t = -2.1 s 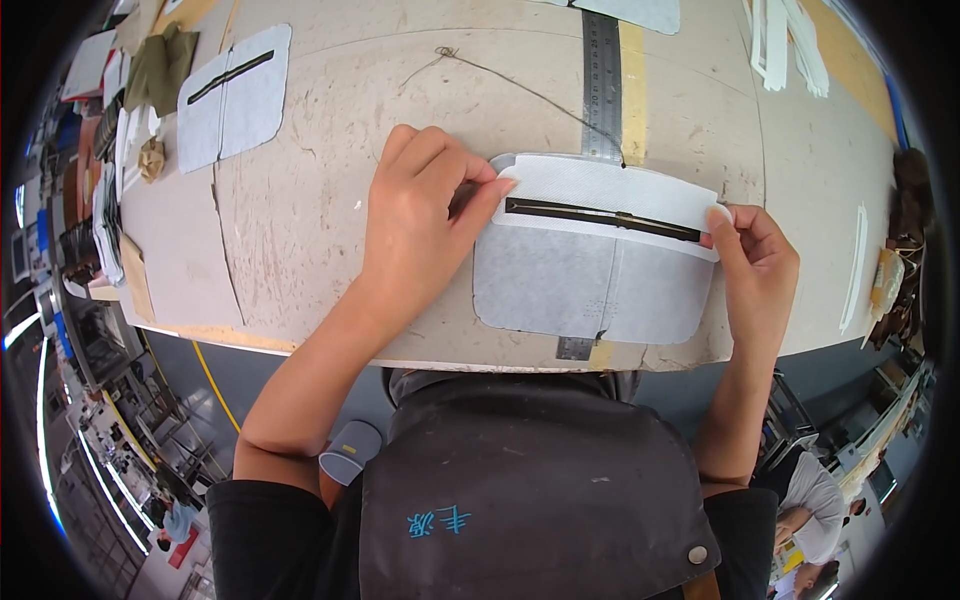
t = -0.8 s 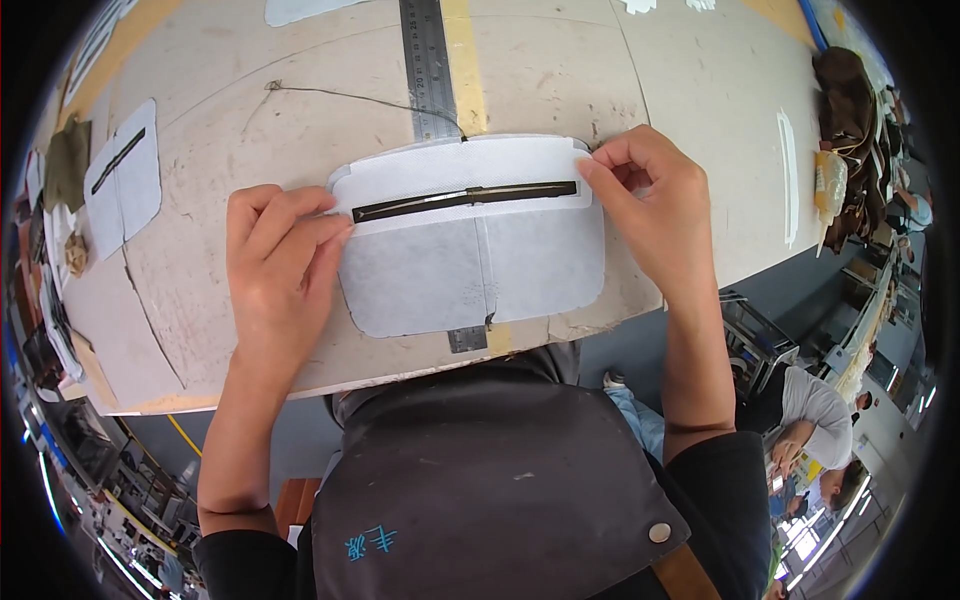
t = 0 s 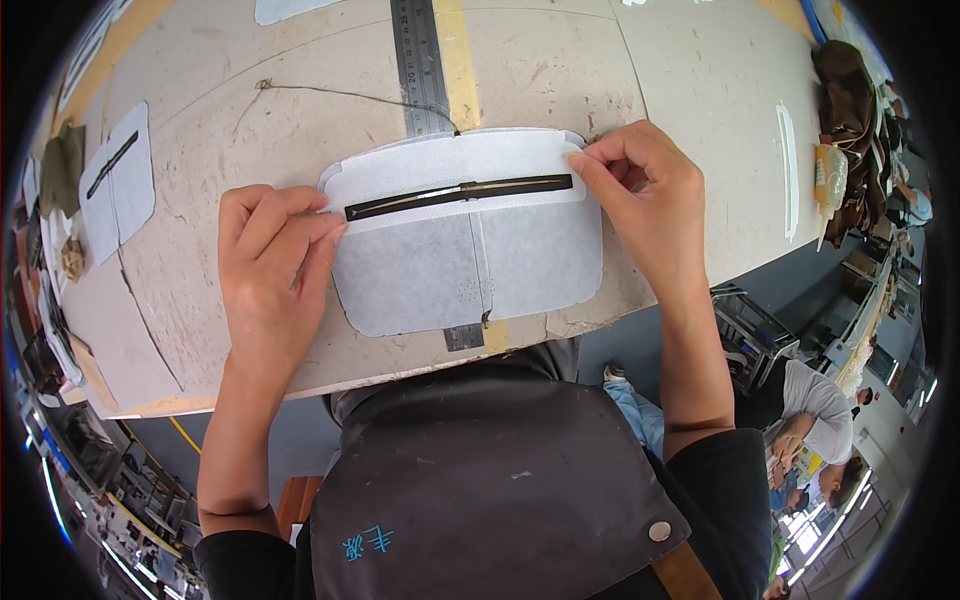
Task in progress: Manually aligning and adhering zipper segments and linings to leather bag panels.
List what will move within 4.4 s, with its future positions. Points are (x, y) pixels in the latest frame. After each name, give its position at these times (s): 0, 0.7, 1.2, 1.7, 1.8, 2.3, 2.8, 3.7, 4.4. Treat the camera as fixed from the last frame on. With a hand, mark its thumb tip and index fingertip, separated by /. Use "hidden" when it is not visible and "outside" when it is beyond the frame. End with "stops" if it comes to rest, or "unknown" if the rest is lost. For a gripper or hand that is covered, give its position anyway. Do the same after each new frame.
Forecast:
white slotted reinforcement strip: (458, 172) (461, 173) (461, 171) (462, 171) (461, 171) (480, 166) (550, 174) (287, 265) (175, 268)
right hand: (579, 160)/(591, 163) (607, 200)/(603, 184) (602, 208)/(592, 188) (599, 210)/(591, 190) (600, 210)/(592, 190) (598, 207)/(595, 189) (590, 201)/(587, 188) (608, 187)/(611, 175) (599, 176)/(603, 149)

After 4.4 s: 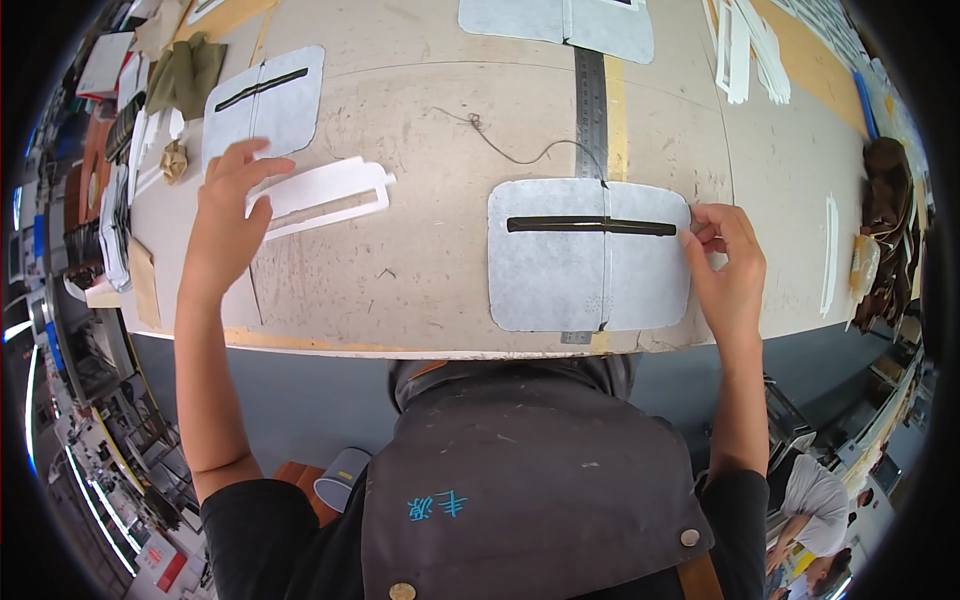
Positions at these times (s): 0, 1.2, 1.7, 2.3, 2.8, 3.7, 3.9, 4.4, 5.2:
gray lined bag panel with zipper slot: (595, 255) (606, 267) (601, 262) (612, 226) (594, 232) stops
left hand: (265, 200)/(282, 164) (511, 215)/(497, 234) (467, 185)/(470, 202) (512, 167)/(493, 190) (501, 171)/(474, 195) (532, 216)/(526, 165) (552, 285)/(556, 185) (600, 282)/(608, 191) (605, 304)/(613, 211)
right hand: (686, 234)/(694, 213) (683, 220)/(679, 236) (697, 221)/(690, 247) (609, 244)/(619, 174) (604, 259)/(605, 194) (602, 266)/(602, 198) (600, 272)/(602, 198) (615, 270)/(632, 195) (624, 281)/(668, 198)

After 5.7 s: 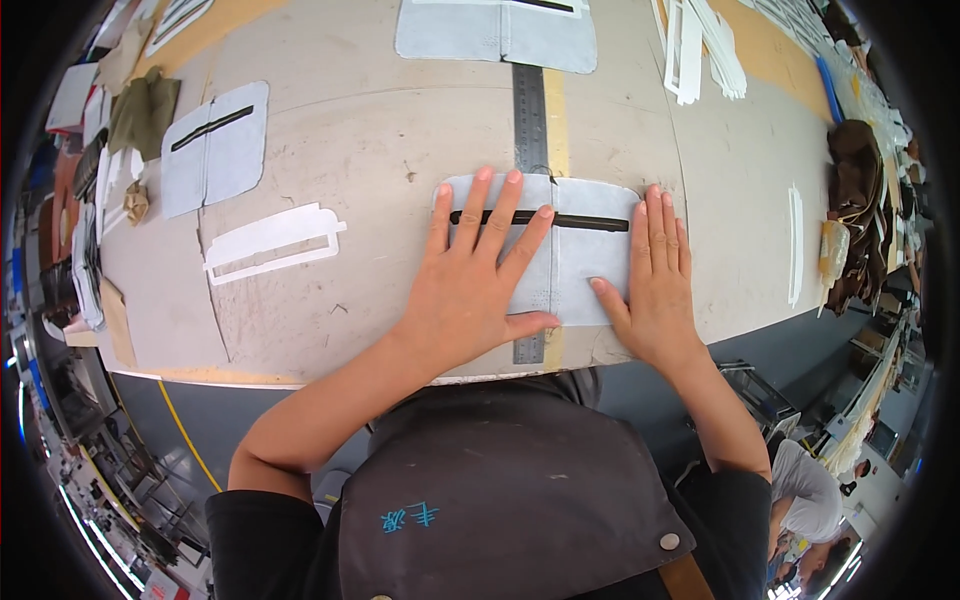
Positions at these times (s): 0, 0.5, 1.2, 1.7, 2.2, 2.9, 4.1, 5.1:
white slotted reinforcement strip: (271, 240) (271, 240) (271, 240) (271, 240) (276, 239) (361, 214) (530, 318) (548, 212)
left hand: (547, 319)/(543, 216) (419, 278)/(421, 223) (553, 298)/(546, 190) (480, 265)/(473, 198) (290, 264)/(294, 250) (277, 251)/(317, 192) (427, 309)/(419, 314) (450, 194)/(433, 198)
right hand: (595, 280)/(638, 205) (512, 284)/(516, 210) (538, 266)/(556, 190) (626, 247)/(655, 180) (492, 300)/(472, 248) (440, 268)/(426, 183) (614, 311)/(626, 311) (652, 216)/(651, 221)

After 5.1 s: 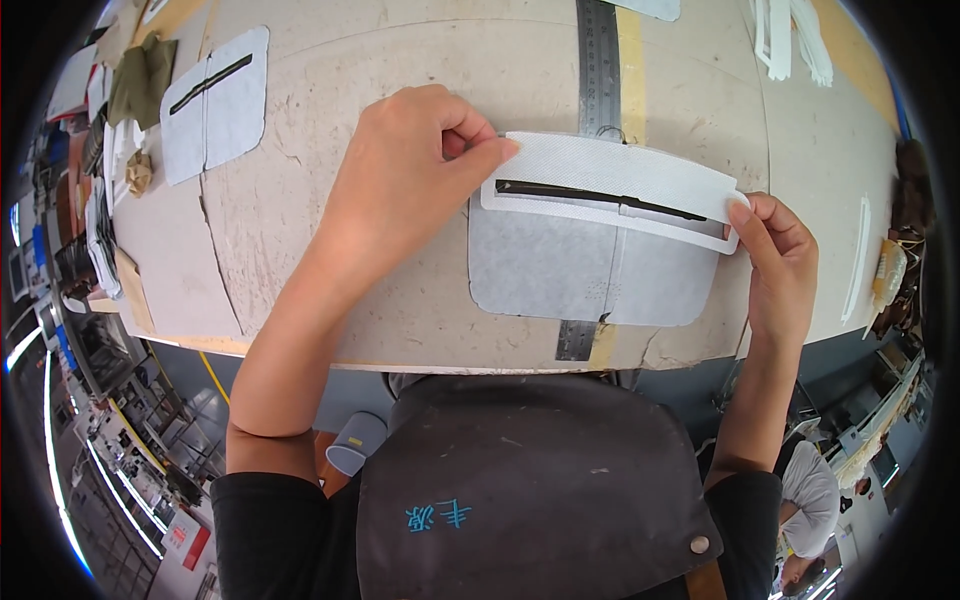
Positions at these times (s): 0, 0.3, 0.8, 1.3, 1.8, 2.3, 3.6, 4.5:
left hand: (495, 147)/(473, 151) (496, 150)/(475, 150) (496, 148)/(475, 148) (495, 151)/(478, 148) (492, 157)/(480, 144) (477, 212)/(481, 199) (443, 221)/(464, 201) (445, 208)/(460, 196)

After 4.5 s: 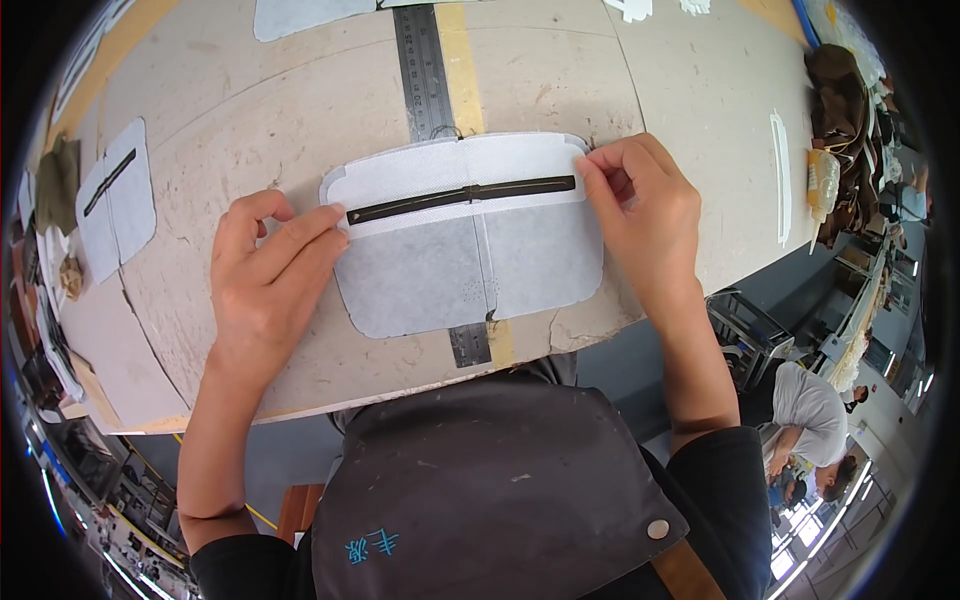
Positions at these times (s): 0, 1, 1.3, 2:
left hand: (324, 248)/(330, 235) (528, 247)/(545, 225) (525, 244)/(540, 223) (523, 242)/(538, 222)
right hand: (587, 164)/(596, 166) (579, 171)/(591, 174) (580, 173)/(592, 173) (600, 223)/(588, 190)

